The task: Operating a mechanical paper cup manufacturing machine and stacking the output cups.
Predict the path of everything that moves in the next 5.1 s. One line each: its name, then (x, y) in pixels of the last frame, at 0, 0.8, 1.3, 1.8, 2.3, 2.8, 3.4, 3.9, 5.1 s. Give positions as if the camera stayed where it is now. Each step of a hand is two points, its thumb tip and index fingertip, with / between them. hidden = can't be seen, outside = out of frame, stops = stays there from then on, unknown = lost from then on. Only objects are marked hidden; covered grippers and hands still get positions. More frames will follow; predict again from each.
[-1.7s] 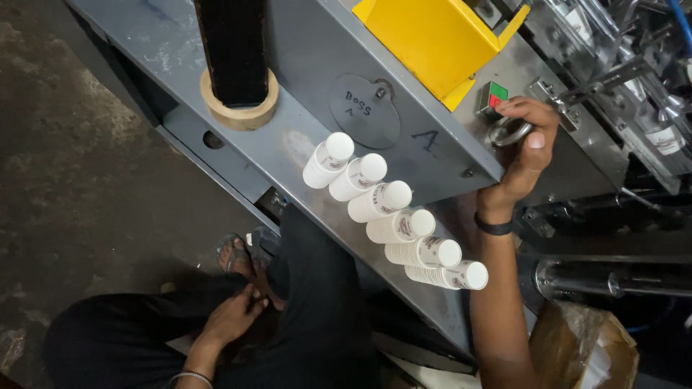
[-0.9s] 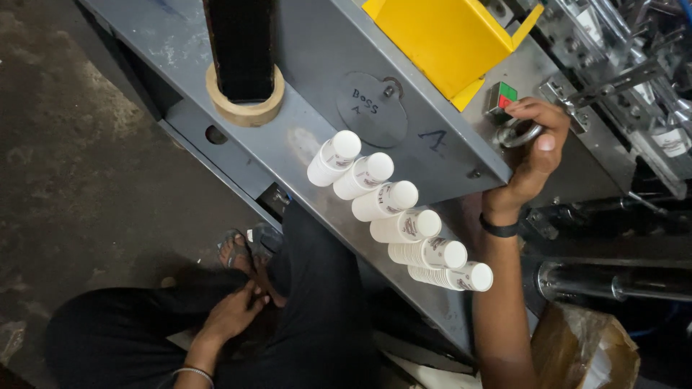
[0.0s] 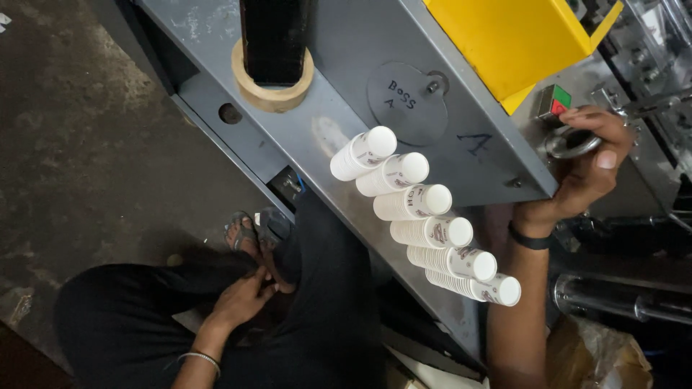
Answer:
right hand: (611, 165)/(577, 134) (609, 156)/(577, 127) (614, 158)/(580, 128) (612, 156)/(583, 131) (611, 154)/(576, 124) (616, 147)/(579, 114) (611, 144)/(570, 110) (609, 136)/(568, 107) (608, 146)/(567, 114)

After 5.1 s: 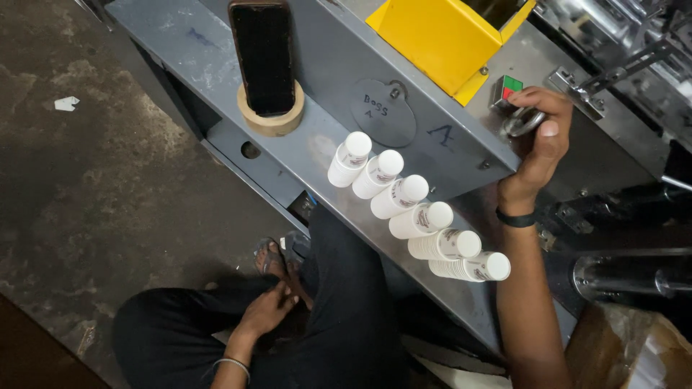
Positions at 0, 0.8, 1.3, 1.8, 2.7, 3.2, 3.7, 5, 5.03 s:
right hand: (554, 129)/(520, 107) (553, 127)/(519, 105) (554, 127)/(522, 105) (562, 129)/(536, 110) (595, 119)/(562, 89) (567, 131)/(536, 108) (567, 129)/(537, 104) (554, 139)/(556, 113) (553, 139)/(555, 112)

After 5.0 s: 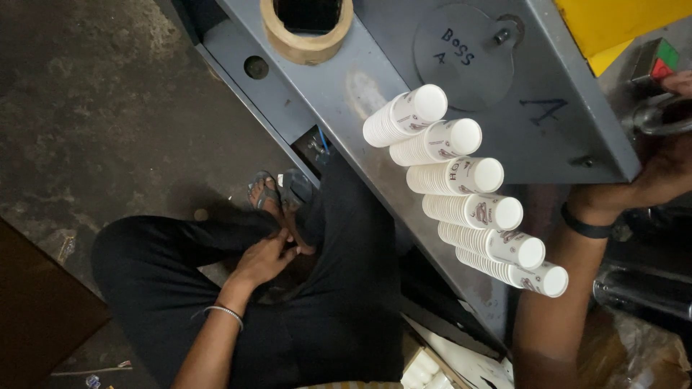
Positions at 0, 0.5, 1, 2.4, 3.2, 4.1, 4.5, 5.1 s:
right hand: (634, 131)/(646, 98) (622, 119)/(669, 95) (685, 131)/(685, 95) (673, 161)/(672, 144) outside/(671, 92) outside/(667, 90) outside/(676, 87) outside/(676, 91)

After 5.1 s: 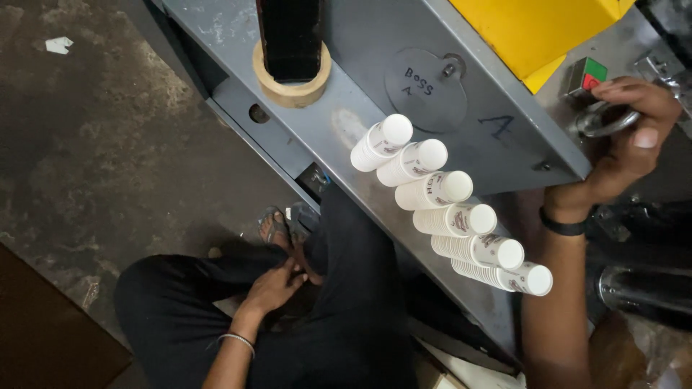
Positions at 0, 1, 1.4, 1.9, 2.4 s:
right hand: (637, 138)/(609, 102) (640, 140)/(604, 101) (638, 137)/(605, 101) (622, 158)/(609, 137) (624, 172)/(612, 152)

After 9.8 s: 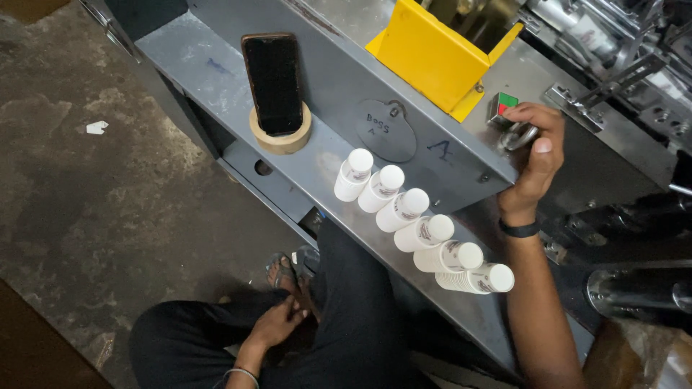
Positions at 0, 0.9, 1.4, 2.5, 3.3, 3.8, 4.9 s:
right hand: (546, 143)/(515, 120) (549, 149)/(525, 125) (551, 153)/(527, 129) (555, 152)/(529, 130) (548, 145)/(519, 125) (547, 146)/(517, 126) (558, 151)/(530, 127)

